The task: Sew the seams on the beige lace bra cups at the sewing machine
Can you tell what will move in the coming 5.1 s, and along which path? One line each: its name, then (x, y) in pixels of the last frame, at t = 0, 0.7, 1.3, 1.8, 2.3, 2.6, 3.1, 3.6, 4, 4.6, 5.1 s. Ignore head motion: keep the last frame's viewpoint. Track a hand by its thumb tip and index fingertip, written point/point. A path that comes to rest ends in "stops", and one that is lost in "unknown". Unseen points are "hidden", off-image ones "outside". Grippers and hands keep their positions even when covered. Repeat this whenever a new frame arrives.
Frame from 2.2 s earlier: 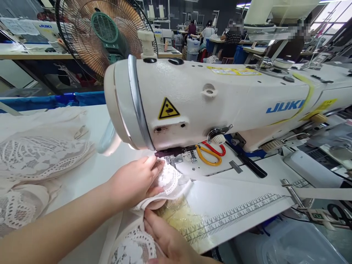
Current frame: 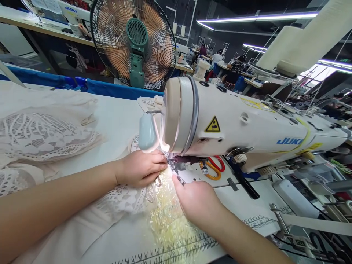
beige lace bra: (129, 187) (126, 191) (148, 203) (147, 198) (146, 201) (149, 198) (151, 195) (154, 193) (154, 183) (157, 177) (160, 179)
left hand: (159, 172)/(168, 170) (140, 179)/(137, 189) (149, 182)/(159, 174) (159, 170)/(152, 169) unknown
right hand: (191, 207)/(173, 176) (176, 239)/(168, 238) (169, 220)/(164, 199) (168, 219)/(165, 195) (170, 221)/(168, 194) (172, 213)/(171, 188) (172, 206)/(171, 183) (178, 211)/(172, 192) (181, 206)/(172, 188) (169, 192)/(171, 171) (175, 205)/(173, 182)

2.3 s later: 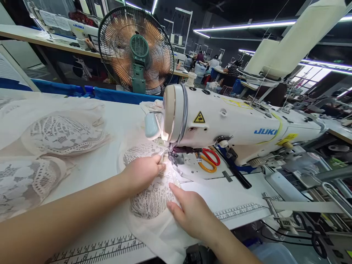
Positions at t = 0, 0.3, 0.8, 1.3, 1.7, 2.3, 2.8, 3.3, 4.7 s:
beige lace bra: (150, 187) (152, 186) (154, 183) (156, 180) (157, 174) (159, 169) (161, 170) (162, 171) (155, 148)
right hand: (171, 203)/(169, 183) (172, 197)/(171, 178) (173, 191)/(172, 174) (177, 195)/(172, 181) (180, 191)/(172, 178) (169, 181)/(171, 164) (175, 191)/(173, 173) (180, 201)/(176, 194) (176, 188)/(172, 173)

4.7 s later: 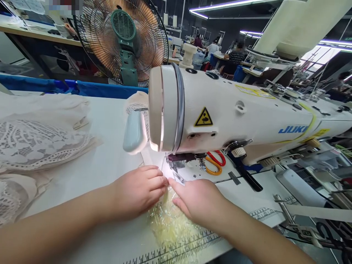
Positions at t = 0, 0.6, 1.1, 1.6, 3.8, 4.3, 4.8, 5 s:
beige lace bra: (149, 154) (143, 135) (146, 120) (148, 105) hidden hidden hidden hidden
beige lace bra: (30, 165) (30, 165) (30, 165) (30, 165) hidden hidden (162, 222) (158, 225)
left hand: (163, 196)/(166, 200) (159, 181)/(154, 185) unknown
right hand: (176, 200)/(171, 180) (165, 196)/(168, 169) (167, 203)/(166, 182) (173, 202)/(166, 188) unknown

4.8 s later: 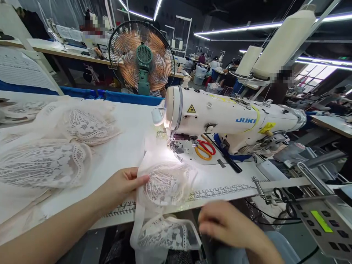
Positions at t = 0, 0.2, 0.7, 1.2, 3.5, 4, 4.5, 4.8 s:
beige lace bra: (164, 202) (160, 203) (154, 220) (161, 216) (179, 216) (174, 213) (165, 201) (162, 201)
left hand: (154, 176)/(152, 180) (156, 188)/(152, 191) unknown
right hand: (195, 227)/(198, 227) (190, 173)/(189, 175) (173, 179)/(183, 184) (177, 179)/(185, 187) unknown

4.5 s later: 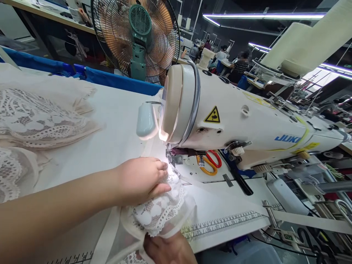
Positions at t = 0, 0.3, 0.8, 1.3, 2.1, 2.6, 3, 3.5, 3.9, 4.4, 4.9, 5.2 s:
beige lace bra: (154, 213) (153, 210) (144, 209) (132, 206) (124, 205) (127, 194) (128, 188) (128, 189) (130, 189) (131, 190) (129, 184) (129, 186)
left hand: (168, 186)/(164, 181) (168, 184)/(167, 172) (163, 189)/(155, 175) unknown
right hand: outside/(137, 215) (165, 255)/(138, 200) (143, 241)/(127, 207) (190, 199)/(176, 190) (173, 218)/(164, 196) (163, 213)/(163, 181) (169, 193)/(166, 179) (180, 197)/(168, 167) (173, 192)/(168, 174) (176, 190)/(164, 166) (171, 164)/(167, 167) (169, 164)/(169, 172)

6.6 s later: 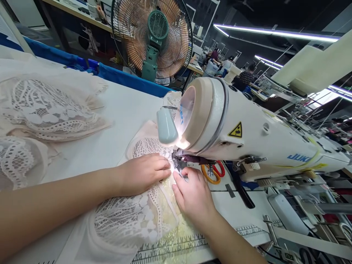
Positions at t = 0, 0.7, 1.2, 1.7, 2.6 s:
beige lace bra: (135, 194) (134, 188) (136, 179) (139, 183) (144, 189)
left hand: (162, 177)/(170, 177) (160, 170)/(171, 173) (159, 161)/(171, 164) unknown
right hand: (175, 184)/(173, 173) (199, 204)/(191, 198) (203, 203)/(196, 198) (191, 217)/(182, 215) (168, 204)/(164, 191)

